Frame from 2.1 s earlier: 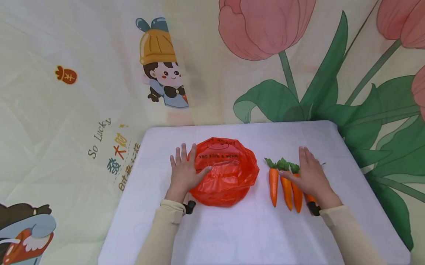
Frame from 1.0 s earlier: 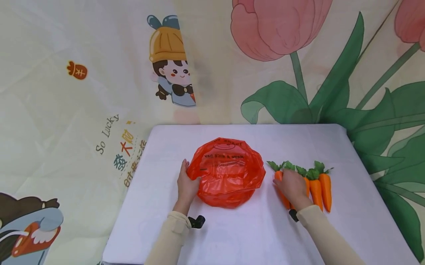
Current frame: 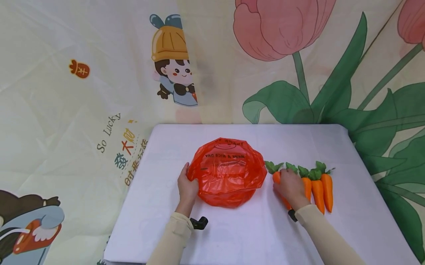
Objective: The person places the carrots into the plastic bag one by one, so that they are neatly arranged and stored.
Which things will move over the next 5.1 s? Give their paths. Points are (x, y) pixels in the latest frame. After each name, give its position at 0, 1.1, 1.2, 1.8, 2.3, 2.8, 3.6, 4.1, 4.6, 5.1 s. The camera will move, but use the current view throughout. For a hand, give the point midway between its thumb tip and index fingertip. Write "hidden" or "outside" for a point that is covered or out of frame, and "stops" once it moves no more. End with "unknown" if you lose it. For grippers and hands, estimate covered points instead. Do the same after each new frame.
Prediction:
orange carrot with green leaves: (278, 183) (257, 177) (249, 175) (220, 166) (218, 172) (215, 171) (208, 173) stops
right hand: (266, 178) (244, 166) (238, 162) (215, 156) (210, 164) (209, 164) (201, 167) (210, 166) (258, 162) (285, 164)

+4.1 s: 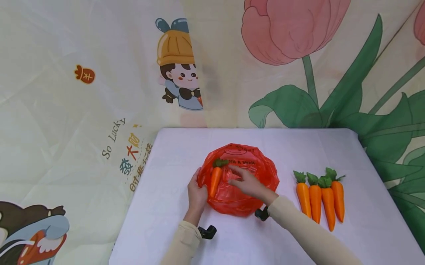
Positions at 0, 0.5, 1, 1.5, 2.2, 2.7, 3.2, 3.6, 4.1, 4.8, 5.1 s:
orange carrot with green leaves: (304, 197) (304, 197) (304, 197) (304, 197) (303, 202) (299, 211) (283, 215) (254, 204) (233, 177) (229, 180) (228, 181)
right hand: (217, 172) (267, 169) (294, 171) (294, 184) (283, 191) (279, 197) (262, 201) (237, 188) (225, 165) (220, 170) (220, 172)

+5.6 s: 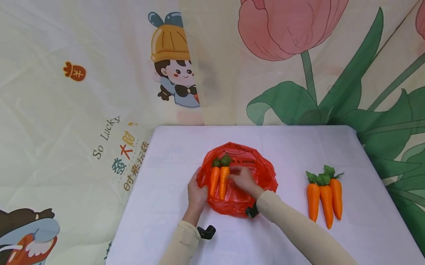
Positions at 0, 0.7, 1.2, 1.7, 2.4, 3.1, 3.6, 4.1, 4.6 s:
orange carrot with green leaves: (313, 199) (313, 199) (313, 199) (313, 199) (316, 203) (313, 201) (306, 216) (281, 225) (251, 202)
right hand: (217, 170) (230, 168) (270, 159) (295, 170) (302, 184) (295, 193) (281, 206) (258, 214) (235, 187)

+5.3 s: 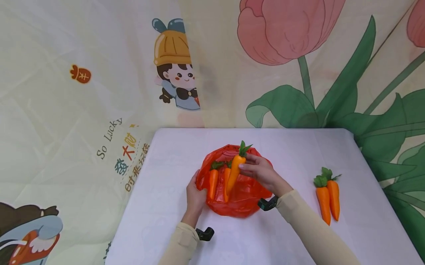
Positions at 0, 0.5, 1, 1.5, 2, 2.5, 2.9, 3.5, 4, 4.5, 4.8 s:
orange carrot with green leaves: (235, 169) (236, 178) (236, 180) stops
right hand: (229, 159) (228, 165) (228, 170) (226, 173) (227, 173) (231, 172) (253, 170) (292, 174) (306, 183) (310, 192) (310, 193)

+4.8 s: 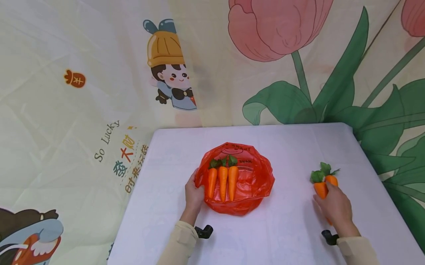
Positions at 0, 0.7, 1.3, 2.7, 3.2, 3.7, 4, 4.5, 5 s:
orange carrot with green leaves: (323, 196) (315, 198) (295, 212) (235, 184) (236, 169) (240, 176) stops
right hand: (309, 189) (299, 194) (275, 202) (225, 171) (229, 159) (231, 164) (232, 166) (234, 169) (233, 172)

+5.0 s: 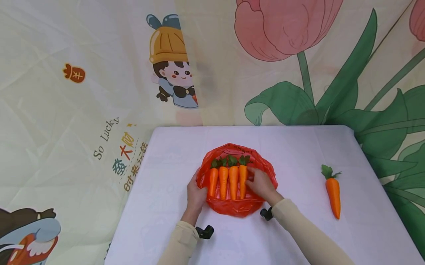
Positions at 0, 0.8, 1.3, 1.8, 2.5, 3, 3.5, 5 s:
orange carrot with green leaves: (333, 194) (333, 194) (333, 194) (333, 194) (333, 194) (334, 194) (331, 191) (271, 186)
right hand: (234, 173) (241, 171) (272, 172) (306, 171) (323, 179) (322, 186) (317, 186) (257, 174)

